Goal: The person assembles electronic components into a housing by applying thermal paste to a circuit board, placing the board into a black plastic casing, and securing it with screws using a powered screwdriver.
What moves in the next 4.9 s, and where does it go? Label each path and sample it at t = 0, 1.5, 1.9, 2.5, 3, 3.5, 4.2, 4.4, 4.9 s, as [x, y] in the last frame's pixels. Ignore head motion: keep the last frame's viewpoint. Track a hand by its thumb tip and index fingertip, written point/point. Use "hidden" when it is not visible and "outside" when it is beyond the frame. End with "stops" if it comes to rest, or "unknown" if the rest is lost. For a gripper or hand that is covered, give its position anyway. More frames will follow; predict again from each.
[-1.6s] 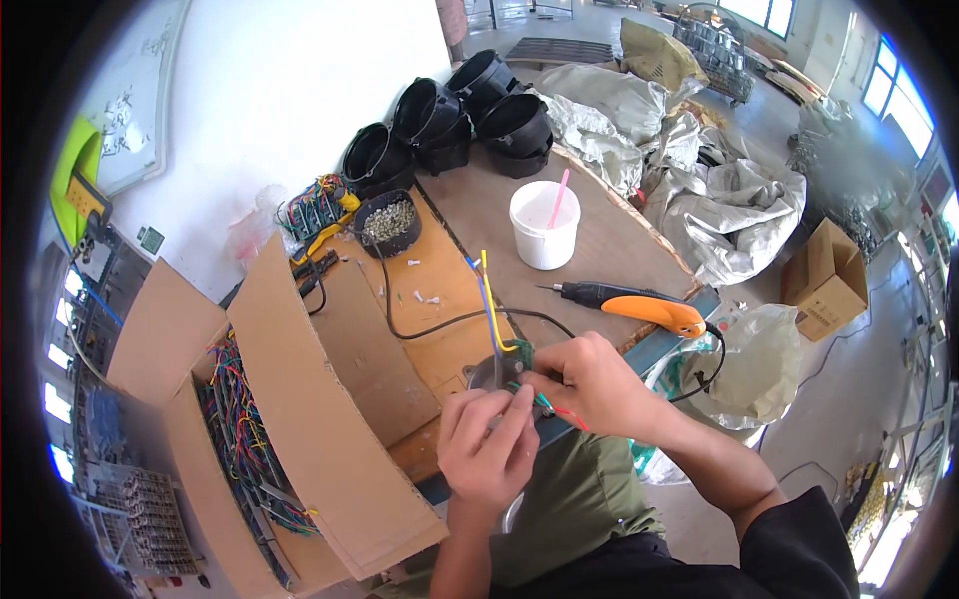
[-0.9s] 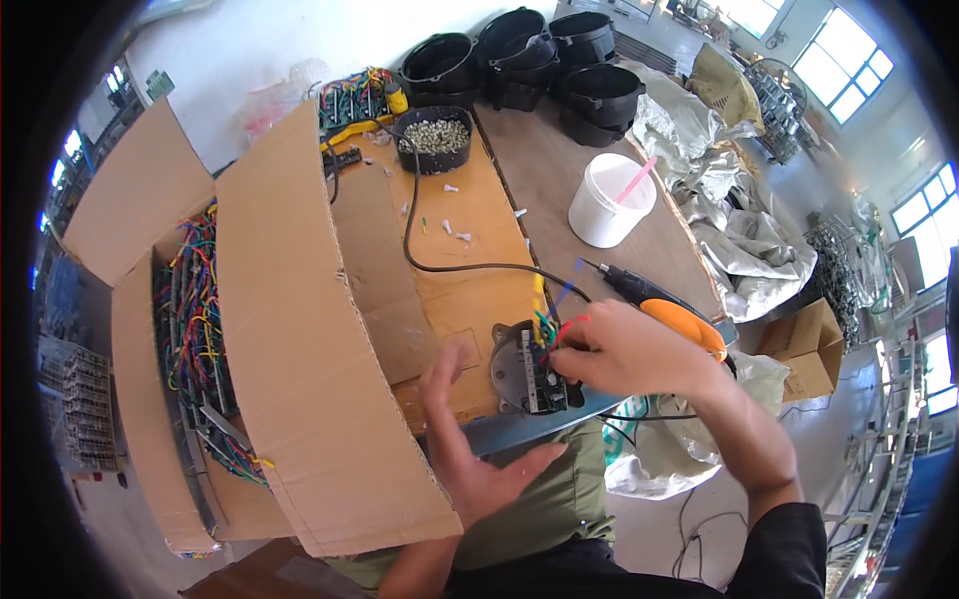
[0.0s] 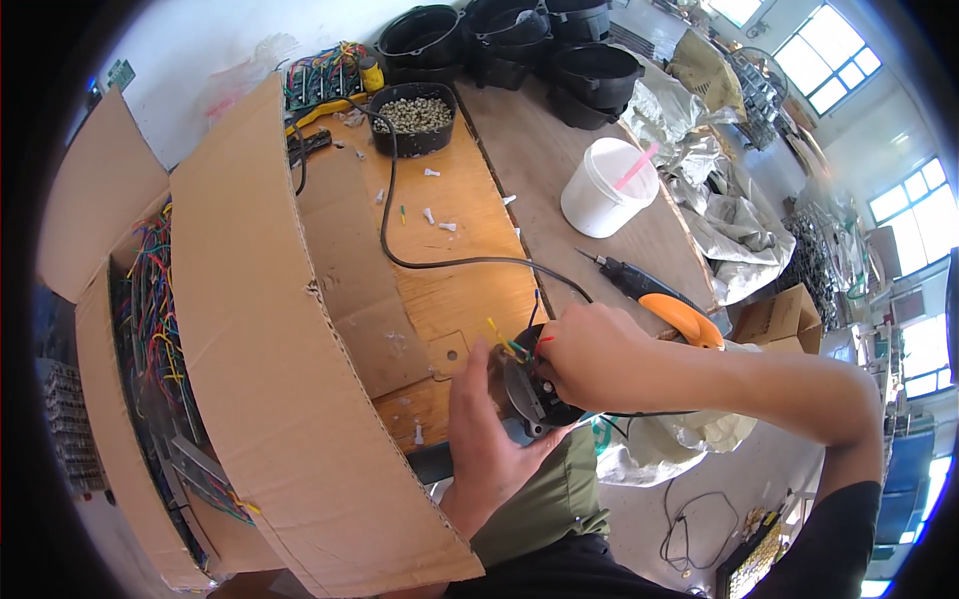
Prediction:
round black plastic casing: [527, 389] [545, 376] stops
black and orange electric screwdriver: [659, 299] [659, 299] [659, 299] [659, 299] [659, 299] [659, 299] [732, 362] [757, 397] [796, 484]
left hand: [565, 418]/[481, 345] [500, 491]/[487, 477] [504, 488]/[538, 482] [567, 442]/[611, 434] [533, 470]/[576, 455] [548, 460]/[564, 454] [510, 467]/[530, 483] [503, 460]/[521, 457] [528, 488]/[537, 475]
right hand: [567, 381]/[562, 366] [411, 107]/[408, 98] [507, 131]/[505, 125] [640, 397]/[637, 384] [548, 258]/[547, 245] [658, 273]/[607, 293] [761, 342]/[716, 295] [758, 390]/[748, 325] [769, 502]/[781, 450]

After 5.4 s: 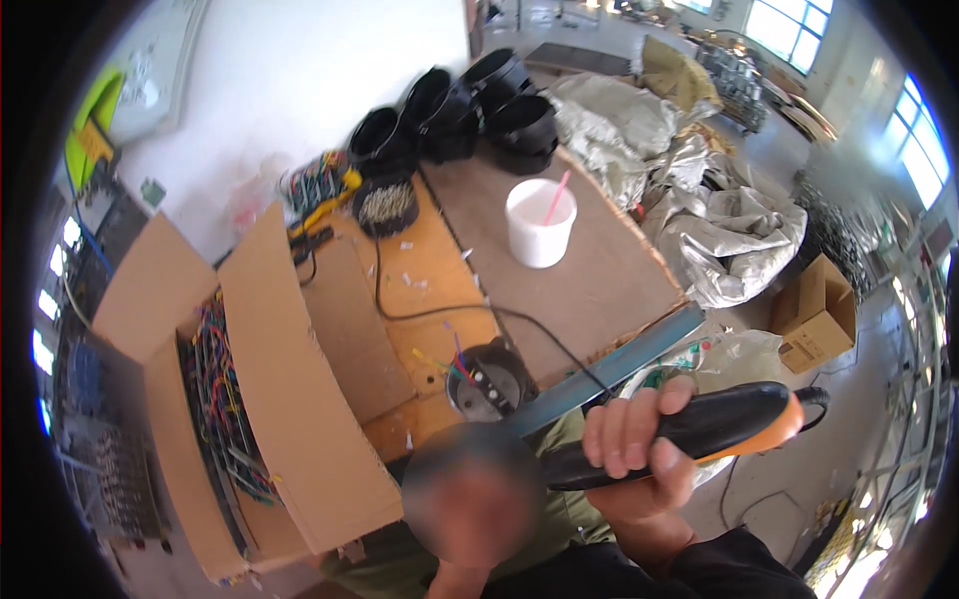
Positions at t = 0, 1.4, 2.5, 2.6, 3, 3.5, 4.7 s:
black and orange electric screwdriver: [682, 434] [602, 397] [604, 377] [601, 384] [594, 348] [607, 397] [594, 424]
left hand: [498, 485]/[507, 492] [483, 364]/[463, 348] [517, 428]/[450, 378] [519, 429]/[450, 374] [519, 421]/[454, 370] stops
right hand: [669, 453]/[674, 397] [486, 422]/[484, 371] [465, 391]/[474, 345] [463, 394]/[467, 351] [460, 370]/[479, 330] [475, 400]/[487, 368] [459, 412]/[458, 372]

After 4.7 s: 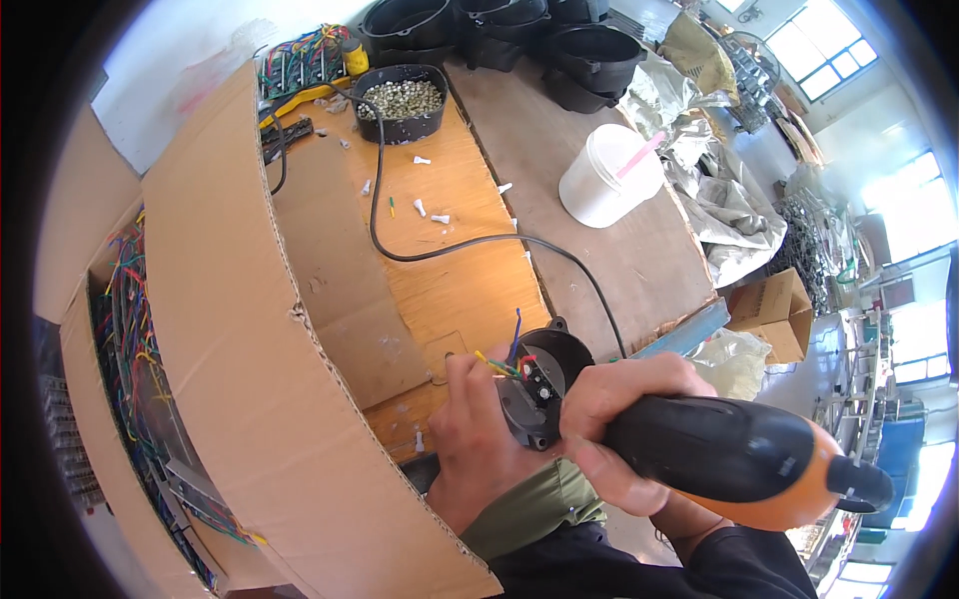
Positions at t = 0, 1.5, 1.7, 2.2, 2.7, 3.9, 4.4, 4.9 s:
black and orange electric screwdriver: [701, 449] [758, 446] [764, 450] [754, 464] [749, 447] [760, 365] [746, 312] [649, 240]
small silver screw: hidden [558, 478] [559, 481] [548, 490] [554, 496] [594, 375] [572, 342] hidden
left hand: [564, 415]/[501, 352] [528, 476]/[524, 446] [524, 477]/[528, 447] [530, 488]/[547, 477] [534, 490]/[551, 481] [577, 425]/[508, 363] [551, 434]/[563, 418] [559, 442]/[570, 417]
right hand: [565, 441]/[591, 396] [770, 470]/[777, 412] [773, 474]/[782, 414] [768, 481]/[774, 421] [776, 454]/[771, 401] [804, 370]/[815, 310] [758, 326]/[757, 239] [600, 283]/[579, 208]

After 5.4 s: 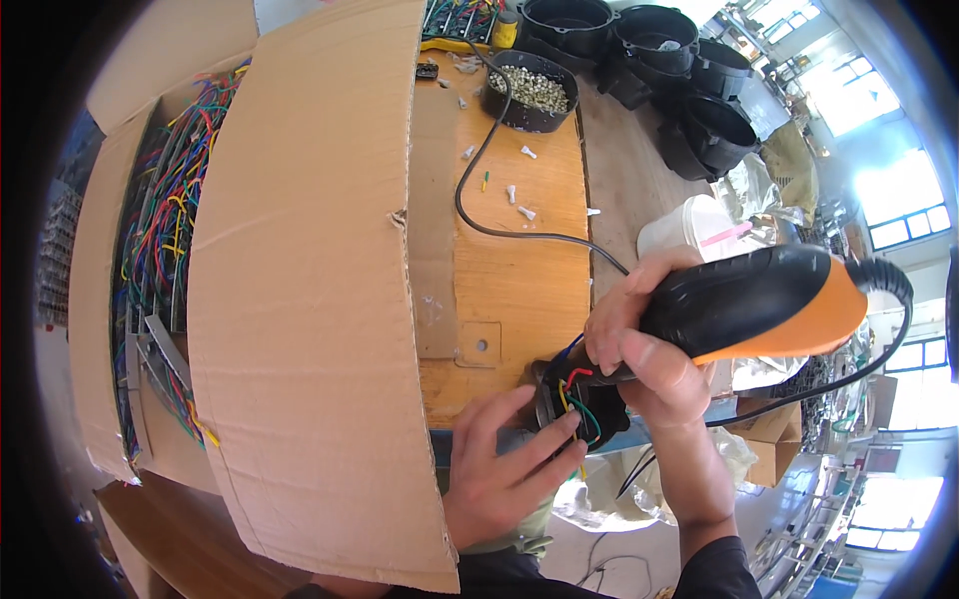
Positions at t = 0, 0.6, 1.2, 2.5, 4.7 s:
black and orange electric screwdriver: [725, 314] [725, 364] [730, 440] [737, 486] hidden
left hand: [553, 465]/[575, 444] [552, 461]/[577, 445] [552, 456]/[555, 443] [580, 465]/[521, 357] unknown
right hand: [620, 345]/[637, 271] [601, 368]/[627, 316] [583, 428]/[605, 362] [637, 479]/[668, 447] unknown

